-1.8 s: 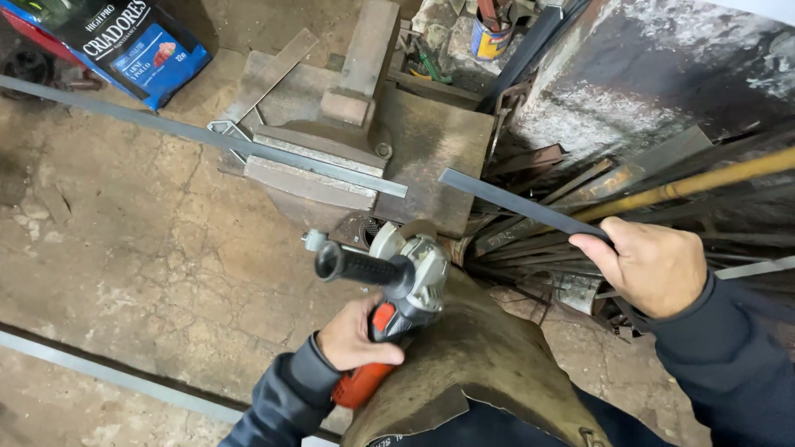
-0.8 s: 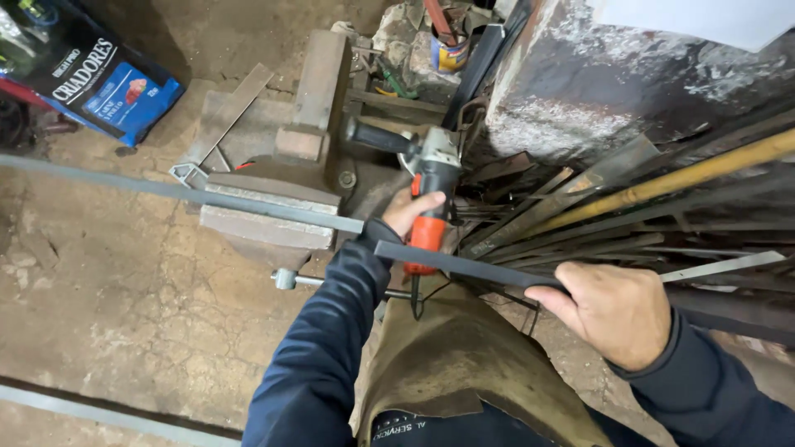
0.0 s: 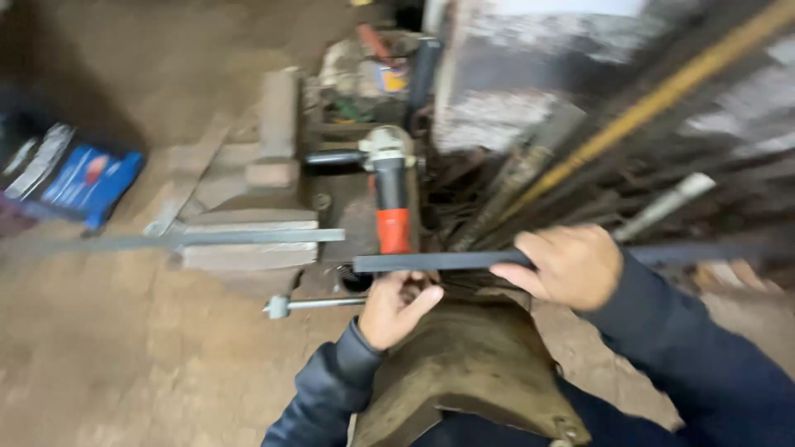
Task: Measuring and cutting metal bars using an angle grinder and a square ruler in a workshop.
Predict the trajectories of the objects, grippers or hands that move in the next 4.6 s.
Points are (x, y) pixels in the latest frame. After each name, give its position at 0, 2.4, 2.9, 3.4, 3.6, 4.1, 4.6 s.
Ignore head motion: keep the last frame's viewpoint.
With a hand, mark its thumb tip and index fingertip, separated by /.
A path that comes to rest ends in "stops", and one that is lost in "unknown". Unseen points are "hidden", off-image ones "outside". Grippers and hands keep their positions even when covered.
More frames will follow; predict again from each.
cut flat steel bar: (509, 260) outside outside outside outside outside outside
right hand: (497, 271)/(541, 261) outside outside outside stops

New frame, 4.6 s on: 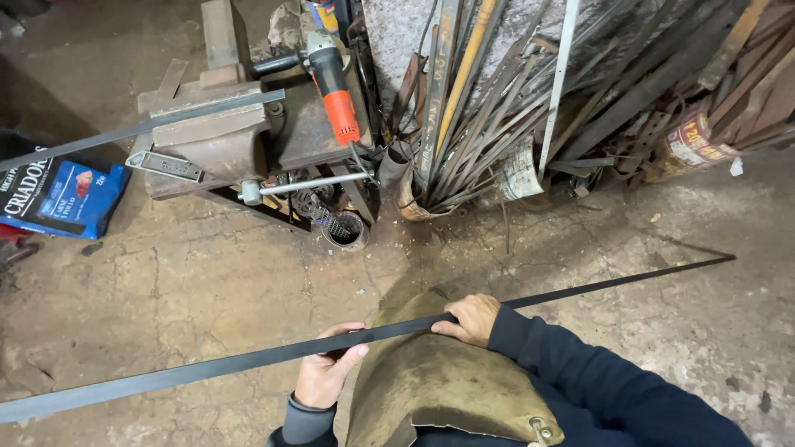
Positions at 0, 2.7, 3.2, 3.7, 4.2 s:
cut flat steel bar: (379, 333) (129, 312) outside outside outside
left hand: (363, 350)/(359, 327) outside outside outside outside
right hand: (435, 329)/(455, 323) (308, 332)/(305, 320) (171, 367)/(202, 355) outside outside

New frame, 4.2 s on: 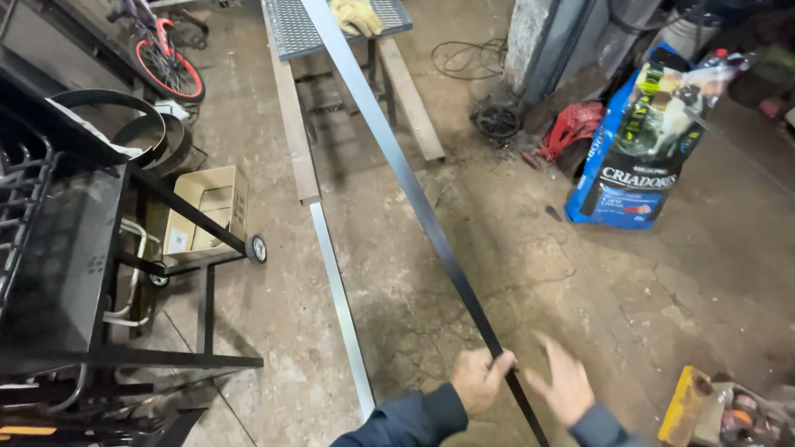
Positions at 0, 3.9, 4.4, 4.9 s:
cut flat steel bar: (435, 236) outside outside outside
right hand: (525, 380)/(536, 342) outside outside outside

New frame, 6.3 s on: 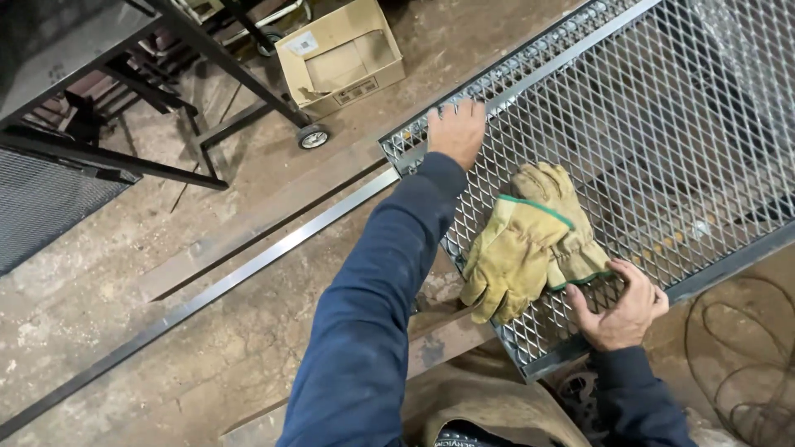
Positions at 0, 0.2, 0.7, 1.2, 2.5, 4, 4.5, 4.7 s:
cut flat steel bar: (590, 41) (550, 37) (539, 51) (505, 67) (461, 172) stops
left hand: (471, 118)/(470, 112) (450, 90)/(446, 74) (450, 117)/(425, 98) (445, 113)/(419, 105) (467, 203)/(458, 187) (387, 137)/(374, 130) (357, 148)/(343, 146) (274, 271)/(253, 267)
right hand: (570, 288)/(616, 262) (570, 286)/(617, 262) (571, 288)/(622, 263) (607, 291)/(637, 275) (592, 350)/(581, 327) (588, 347)/(575, 321) (584, 364)/(576, 337) (559, 387)/(560, 343)

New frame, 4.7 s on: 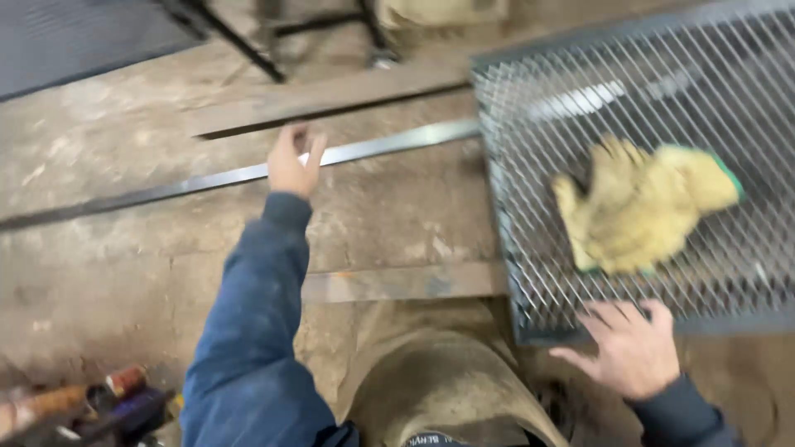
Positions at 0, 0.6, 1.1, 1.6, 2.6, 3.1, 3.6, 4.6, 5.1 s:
red tape measure: hidden outside outside outside outside hidden hidden (287, 383) outside
left hand: (324, 139)/(305, 128) (319, 394)/(325, 390) (246, 427)/(231, 426) outside outside outside (10, 382)/(6, 365) (255, 397)/(263, 376) (335, 285)/(328, 275)
right hand: (557, 349)/(577, 311) (342, 314)/(341, 305) (138, 391)/(119, 384) (41, 366)/(17, 358) (114, 374)/(106, 357) (77, 402)/(79, 376) (99, 413)/(118, 392) (225, 420)/(256, 398) outside/(434, 432)

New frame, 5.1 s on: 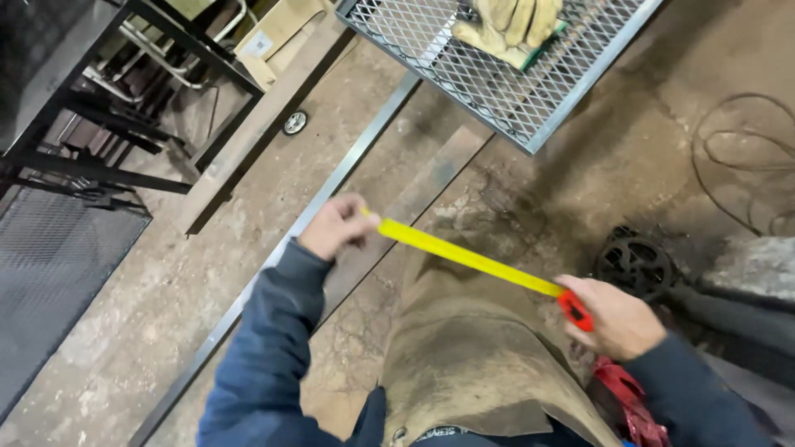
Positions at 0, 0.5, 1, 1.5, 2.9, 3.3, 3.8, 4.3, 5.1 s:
red tape measure: (575, 310) (618, 248) (622, 248) (585, 208) (644, 291) (626, 273) (606, 252) (596, 252) (592, 252)
left hand: (378, 220)/(367, 221) (396, 62)/(391, 67) (361, 10)/outside (359, 5)/outside (361, 10)/outside (361, 11)/outside (342, 23)/(329, 7) (333, 22)/(322, 13) (339, 20)/(325, 11)
right hand: (562, 323)/(559, 277) (596, 260)/(608, 222) (593, 205)/(606, 170) (562, 164)/(573, 132) (623, 252)/(630, 227) (605, 231)/(612, 203) (597, 188)/(607, 164) (593, 198)/(605, 170) (591, 197)/(603, 169)

